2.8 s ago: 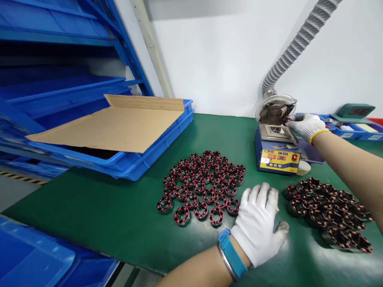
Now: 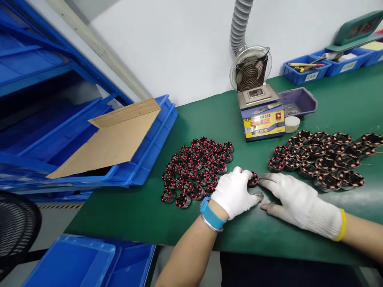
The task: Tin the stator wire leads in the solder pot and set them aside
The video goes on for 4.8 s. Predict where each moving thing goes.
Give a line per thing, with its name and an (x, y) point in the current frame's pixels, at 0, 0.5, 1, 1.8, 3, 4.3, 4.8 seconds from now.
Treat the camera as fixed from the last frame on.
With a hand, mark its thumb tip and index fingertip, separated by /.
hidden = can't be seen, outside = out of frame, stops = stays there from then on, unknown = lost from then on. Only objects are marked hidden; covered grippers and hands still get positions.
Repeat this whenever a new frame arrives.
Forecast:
red-wound stator ring: (252, 179) (256, 185) (263, 186) (272, 181) (273, 90) hidden (234, 157)
left hand: (259, 193)/(250, 179) (260, 194)/(258, 175) (268, 193)/(265, 172) (268, 177)/(259, 186) (279, 204)/(271, 205) (261, 170)/(242, 149) (238, 162)/(223, 150)
right hand: (263, 201)/(259, 184) (265, 197)/(260, 179) (267, 186)/(261, 172) (274, 183)/(271, 166) (271, 94)/(279, 77) unknown

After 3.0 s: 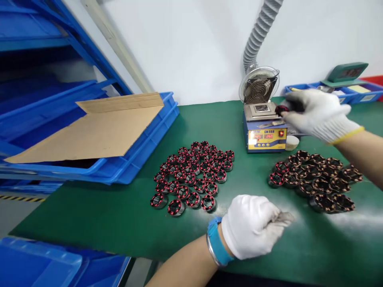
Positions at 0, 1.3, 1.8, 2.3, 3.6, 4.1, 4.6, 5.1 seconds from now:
red-wound stator ring: (282, 110) hidden (239, 167) (273, 95) hidden (274, 181) (290, 192) (290, 192)
red-wound stator ring: hidden hidden hidden hidden hidden hidden (232, 181) (237, 186)
left hand: (285, 223)/(275, 222) (268, 186)/(248, 161) (244, 173)/(227, 159) (275, 201)/(256, 166) (244, 181)/(229, 171) unknown

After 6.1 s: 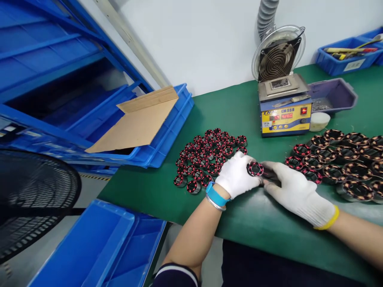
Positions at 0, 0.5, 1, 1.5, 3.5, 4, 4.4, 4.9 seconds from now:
red-wound stator ring: (255, 169) (268, 170) (273, 164) (273, 164) (290, 52) (254, 146) (268, 128) (297, 64)
left hand: (261, 179)/(256, 166) (263, 175)/(265, 151) (263, 182)/(262, 183) (257, 165)/(255, 173) (300, 196)/(282, 187) (265, 164)/(242, 141) (273, 171)/(247, 143) (264, 170)/(249, 152)
right hand: (265, 180)/(260, 165) (269, 176)/(271, 157) (273, 170)/(275, 150) (273, 171)/(275, 150) (281, 62)/(299, 47) (245, 150)/(247, 134) (260, 125)/(263, 122) (289, 67)/(298, 70)

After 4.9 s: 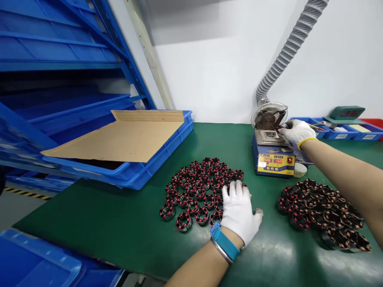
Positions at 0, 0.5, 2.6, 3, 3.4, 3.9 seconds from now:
red-wound stator ring: (283, 127) (283, 128) hidden (282, 217) stops
red-wound stator ring: hidden (254, 197) (272, 208) (279, 193) (274, 200) hidden
left hand: (260, 209)/(246, 187) (268, 216)/(256, 204) unknown
right hand: (279, 128)/(283, 130) (278, 131)/(282, 131) (272, 214)/(270, 190) (281, 195)/(279, 180) (275, 201)/(273, 185) unknown

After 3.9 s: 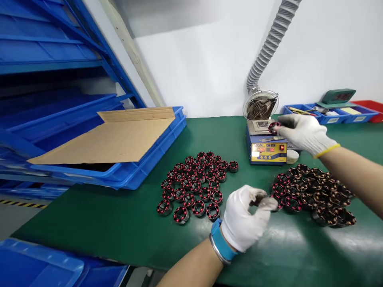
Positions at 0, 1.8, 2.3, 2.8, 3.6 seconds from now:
red-wound stator ring: hidden (241, 171) (270, 122) (269, 106) hidden
left hand: (269, 201)/(265, 199) (246, 184)/(230, 165) (256, 195)/(242, 172) (260, 202)/(247, 177) (262, 202)/(248, 178)

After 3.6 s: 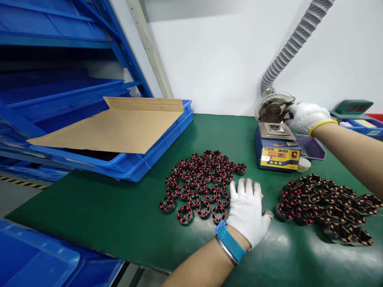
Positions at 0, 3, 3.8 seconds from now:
left hand: (272, 211)/(258, 183) (290, 241)/(272, 192) (291, 241)/(271, 193)

